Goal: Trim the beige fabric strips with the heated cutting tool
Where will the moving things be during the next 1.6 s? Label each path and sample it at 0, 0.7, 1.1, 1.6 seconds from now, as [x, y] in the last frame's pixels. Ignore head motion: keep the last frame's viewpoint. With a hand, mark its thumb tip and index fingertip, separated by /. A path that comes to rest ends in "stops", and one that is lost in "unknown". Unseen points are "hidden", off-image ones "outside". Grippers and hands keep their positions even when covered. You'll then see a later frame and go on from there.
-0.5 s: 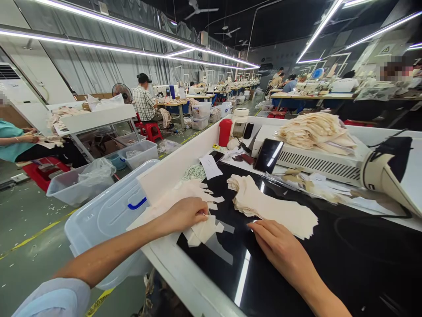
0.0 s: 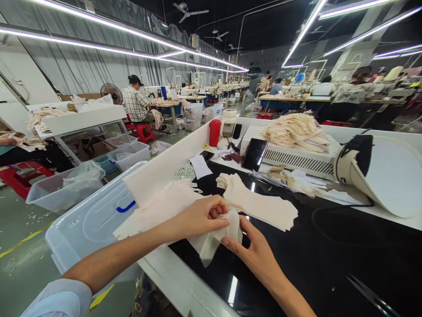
beige fabric piece: [216, 234] [225, 229] [229, 233] [238, 241]
left hand: [228, 224]/[225, 216] [237, 217]/[232, 227] [234, 225]/[238, 211] [214, 243]/[222, 248]

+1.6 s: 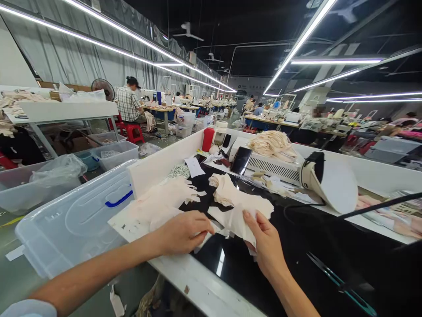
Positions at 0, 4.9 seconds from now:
beige fabric piece: [231, 222] [239, 301]
left hand: [207, 231]/[214, 236] [240, 254]/[222, 261]
right hand: [242, 209]/[241, 218] [238, 316]/outside

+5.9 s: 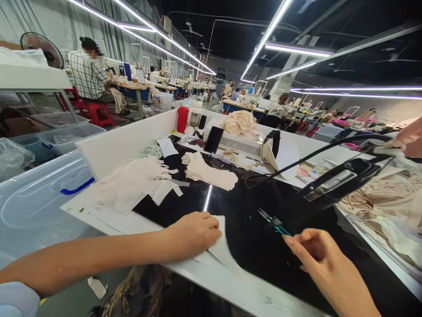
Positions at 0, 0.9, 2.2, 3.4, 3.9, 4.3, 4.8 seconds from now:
black heated cutting tool: [326, 189] [280, 176] [276, 173] stops
beige fabric piece: [218, 244] [223, 259] [218, 253] [218, 252] [218, 251] [217, 250] [219, 262]
left hand: [214, 239]/[213, 239] [222, 240]/[219, 248] [225, 235]/[221, 226] [223, 233]/[222, 225] [222, 233]/[221, 225] [222, 231]/[220, 225] [226, 245]/[221, 247]
right hand: [284, 235]/[297, 239] [270, 180]/[283, 171] [270, 181]/[277, 173] [272, 183]/[273, 176] [273, 182]/[275, 175] [267, 184]/[271, 175] [265, 185]/[271, 176]

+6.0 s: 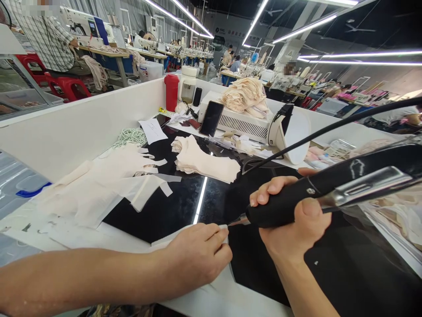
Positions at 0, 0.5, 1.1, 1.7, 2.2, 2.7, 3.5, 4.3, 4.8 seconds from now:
black heated cutting tool: [333, 187] [330, 187] [321, 189] [365, 192] [412, 242] [407, 240] [410, 251] [405, 254] [378, 230]
beige fabric piece: [218, 277] [218, 277] [220, 278] [212, 236] [195, 219] [191, 215] [190, 216] [197, 214] [200, 216]
left hand: [221, 246]/[222, 248] [221, 247]/[223, 246] [221, 246]/[222, 247] [215, 218]/[211, 218] [231, 262]/[233, 255] [231, 274]/[232, 250] [232, 275]/[232, 251] [218, 265]/[223, 245] [219, 265]/[224, 246]
right hand: [300, 194]/[301, 174] [296, 193]/[297, 175] [283, 193]/[290, 176] [307, 186]/[328, 183] [329, 226]/[359, 208] [334, 226]/[355, 207] [333, 238]/[353, 215] [327, 238]/[346, 217] [318, 214]/[341, 199]

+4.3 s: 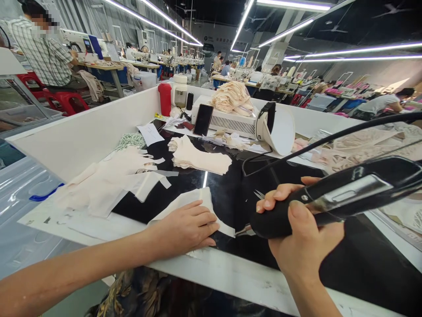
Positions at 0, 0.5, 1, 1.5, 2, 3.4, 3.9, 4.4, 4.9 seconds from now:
black heated cutting tool: [333, 198] [316, 185] [299, 181] [315, 187] [315, 191] [326, 185] [308, 176] [287, 171] [272, 169]
beige fabric piece: [194, 204] [198, 205] [196, 205] [197, 204] [195, 204] [211, 207] [194, 234] [191, 228] [188, 227]
left hand: [216, 245]/[219, 228] [217, 246]/[220, 229] [219, 245]/[221, 229] [218, 245]/[219, 230] [217, 244]/[219, 229] [203, 221]/[209, 222] [210, 217]/[217, 212] [207, 225]/[215, 211] [205, 224]/[213, 208]
right hand: [284, 196]/[303, 183] [278, 180]/[298, 170] [262, 178]/[282, 168] [274, 182]/[297, 171] [273, 187]/[292, 175] [285, 180]/[306, 173] [277, 172]/[289, 172] [257, 169]/[267, 169] [244, 167]/[255, 167]

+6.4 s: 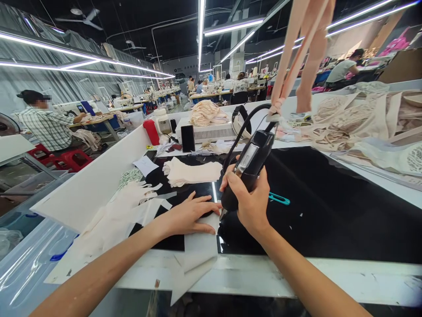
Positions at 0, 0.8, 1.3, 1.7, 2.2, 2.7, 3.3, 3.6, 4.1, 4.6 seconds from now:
black heated cutting tool: [247, 167] [248, 170] [246, 175] [254, 170] [254, 166] [259, 175] [274, 180] [270, 169] [242, 155] [241, 156]
beige fabric piece: [200, 245] [200, 245] [200, 245] [201, 243] [205, 221] [212, 225] [218, 227] stops
left hand: [215, 235]/[220, 220] [215, 235]/[221, 217] [215, 236]/[222, 216] [212, 223]/[212, 215] [199, 231]/[212, 236] [207, 210]/[218, 209] [215, 217]/[217, 217] stops
right hand: [224, 172]/[236, 167] [224, 176]/[233, 172] [222, 182]/[231, 176] [227, 177]/[240, 172] [224, 179]/[240, 171] [232, 183]/[245, 169] [244, 188]/[258, 173] [241, 176]/[256, 163] [223, 160]/[237, 149] [220, 161]/[235, 152]

